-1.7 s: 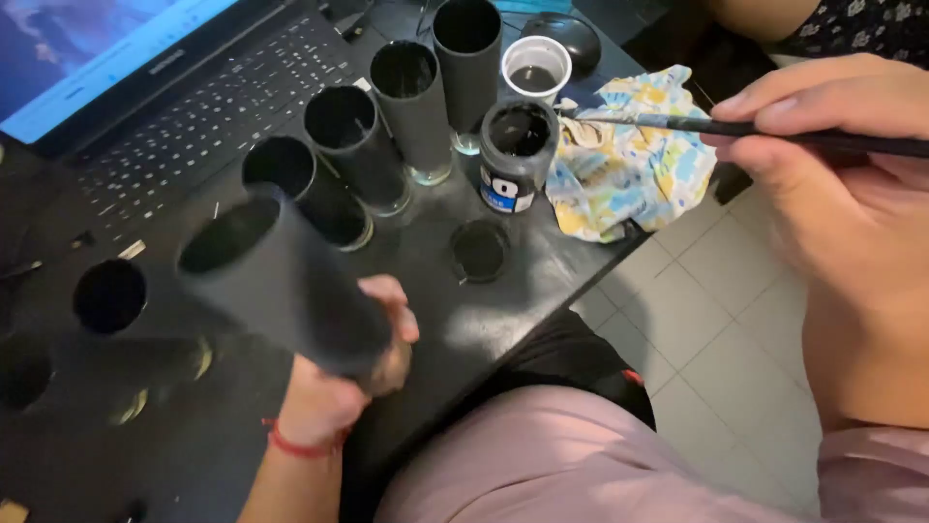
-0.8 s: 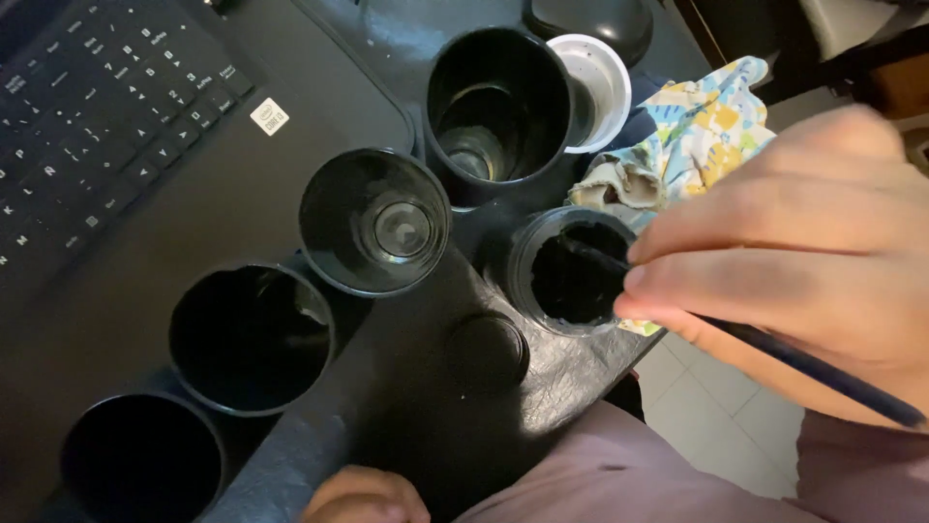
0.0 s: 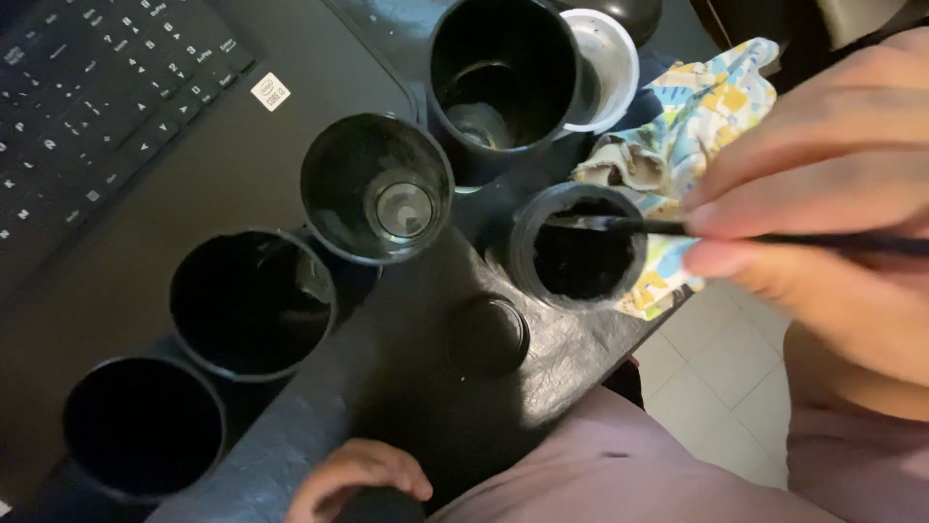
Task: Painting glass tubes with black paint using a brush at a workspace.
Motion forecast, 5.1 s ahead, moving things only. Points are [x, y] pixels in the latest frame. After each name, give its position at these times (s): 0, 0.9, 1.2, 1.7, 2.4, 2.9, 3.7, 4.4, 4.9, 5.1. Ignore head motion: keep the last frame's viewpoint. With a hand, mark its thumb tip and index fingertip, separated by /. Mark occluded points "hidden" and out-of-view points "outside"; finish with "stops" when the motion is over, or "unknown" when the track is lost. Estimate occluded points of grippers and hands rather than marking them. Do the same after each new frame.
tall black-painted glass tube: [380, 507] outside outside outside outside outside outside outside outside outside
black-handled paintbrush: [748, 234] outside outside outside outside outside outside outside outside outside
left hand: [382, 507]/[390, 472] outside outside outside outside outside outside outside outside outside
right hand: [708, 233]/[710, 202] outside outside outside outside outside outside outside outside outside

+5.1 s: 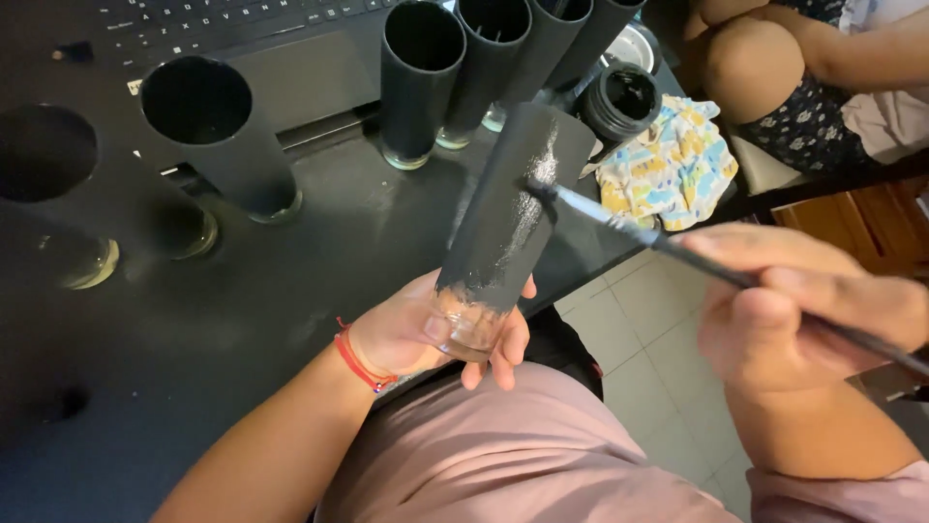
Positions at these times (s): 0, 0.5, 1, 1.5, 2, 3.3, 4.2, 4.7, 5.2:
tall black-painted glass tube: [511, 228] [509, 228] [510, 232] [512, 237] [516, 245] [509, 223] [518, 223] [518, 216] [509, 203]
black-handled paintbrush: [733, 276] [672, 309] [775, 244] [824, 243] [786, 296] [697, 392] [661, 418] [681, 378] [710, 347]
left hand: [449, 335]/[532, 297] [439, 332]/[529, 298] [440, 341]/[525, 305] [439, 346]/[523, 309] [446, 354]/[526, 313] [441, 337]/[521, 294] [469, 346]/[513, 313] [477, 334]/[507, 290] [471, 322]/[517, 258]
right hand: [764, 304]/[781, 278] [675, 338]/[690, 327] [816, 258]/[824, 253] [897, 287]/[896, 274] [785, 310]/[755, 244] [840, 470]/[757, 413] [687, 433]/[642, 364] [672, 402]/[632, 347] [687, 372]/[665, 324]

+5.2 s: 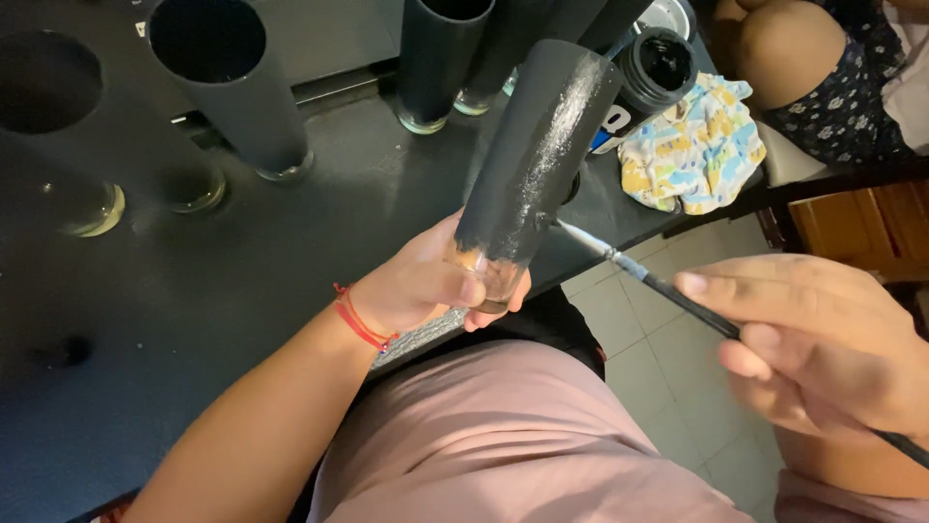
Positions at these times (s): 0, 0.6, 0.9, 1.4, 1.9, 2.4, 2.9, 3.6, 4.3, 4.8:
tall black-painted glass tube: [533, 171] [536, 182] [539, 196] [544, 206] [551, 207] [532, 198] [539, 175] [537, 180] [541, 166] [545, 172]
black-handled paintbrush: [733, 333] [755, 287] [803, 238] [773, 350] [769, 287] [921, 25] [747, 36] [871, 24] [749, 197] [725, 231]
left hand: [487, 293]/[536, 231] [472, 304]/[539, 266] [472, 317]/[533, 281] [486, 323]/[533, 268] [493, 321]/[551, 241] [516, 311]/[529, 234] [505, 285]/[520, 230] [506, 267]/[522, 220] [498, 278]/[549, 242] [500, 284]/[547, 246]
right hand: [706, 357]/[688, 307] [773, 336]/[718, 259] [822, 275]/[768, 219] [773, 310]/[722, 253] [769, 300]/[733, 261] [865, 25]/[895, 28] [695, 52]/[712, 57] outside/[921, 7] [757, 222]/[786, 207] [730, 249]/[757, 243]

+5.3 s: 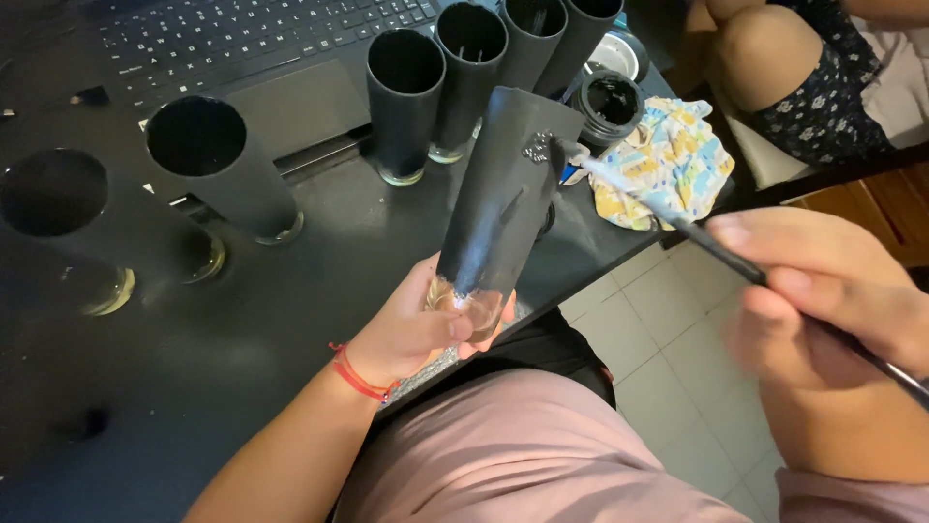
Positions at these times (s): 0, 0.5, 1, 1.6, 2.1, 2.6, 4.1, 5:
tall black-painted glass tube: [502, 214] [513, 220] [514, 216] [511, 214] [506, 205] [512, 221] [520, 234] [518, 228]
black-handled paintbrush: [748, 270] [748, 283] [714, 341] [700, 361] [712, 313] [717, 338] [825, 278] [750, 314]
left hand: [476, 326]/[506, 300] [492, 328]/[502, 296] [488, 325]/[500, 296] [480, 330]/[488, 302] [487, 319]/[499, 283] [462, 325]/[504, 316] [495, 333]/[492, 318] [493, 329]/[492, 296]
right hand: [762, 302]/[770, 285] [782, 289]/[787, 271] [712, 346]/[705, 325] [723, 362]/[709, 350] [697, 337]/[695, 309] [721, 345]/[708, 330] [862, 277]/[823, 283] [751, 309]/[736, 265]

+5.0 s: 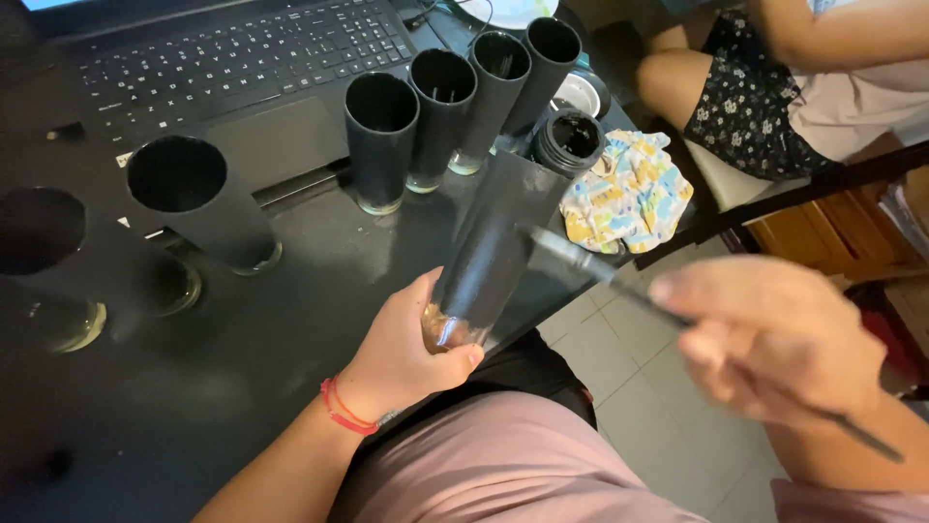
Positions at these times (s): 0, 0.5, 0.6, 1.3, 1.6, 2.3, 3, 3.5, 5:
tall black-painted glass tube: [492, 254] [494, 255] [496, 255] [495, 254] [492, 251] [493, 256] [493, 243] [470, 255] [460, 242]
black-handled paintbrush: [704, 331] [729, 366] [708, 348] [747, 295] [750, 300] [720, 332] [736, 98] [635, 98] [758, 136]
left hand: [470, 352]/[469, 320] [472, 350]/[465, 322] [472, 350]/[466, 322] [473, 350]/[469, 321] [471, 350]/[468, 317] [474, 352]/[471, 317] [448, 334]/[471, 276] [460, 374]/[482, 299] [462, 332]/[488, 313]
right hand: [704, 327]/[689, 286] [733, 366]/[728, 340] [692, 344]/[712, 338] [739, 293]/[738, 262] [741, 291]/[796, 290] [745, 329]/[707, 280] [700, 97]/[715, 100] [601, 110]/[617, 122] [799, 114]/[789, 125]

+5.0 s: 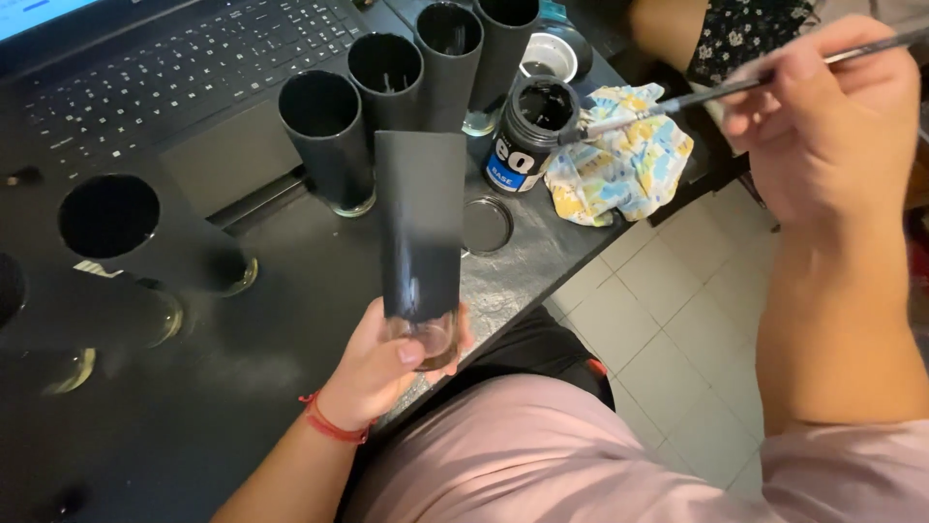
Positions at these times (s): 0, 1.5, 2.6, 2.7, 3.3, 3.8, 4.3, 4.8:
tall black-painted glass tube: [421, 247] [428, 217] [437, 222] [441, 226] [450, 239] [445, 253] [457, 258] [465, 258]
black-handled paintbrush: [740, 86] [614, 316] [652, 318] [612, 374] [675, 268] [698, 288] [718, 267] [744, 327]
left hand: [427, 346]/[463, 315] [445, 325]/[421, 322] [453, 336]/[433, 322] [455, 339]/[430, 325] [455, 350]/[441, 329] [441, 368]/[434, 353] [448, 370]/[425, 354] [456, 371]/[431, 352]
right hand: [785, 55]/[776, 68] [610, 317]/[610, 296] [659, 313]/[626, 286] [627, 385]/[608, 342] [720, 270]/[663, 246] [716, 323]/[739, 297] [755, 278]/[695, 215] [831, 350]/[784, 293]

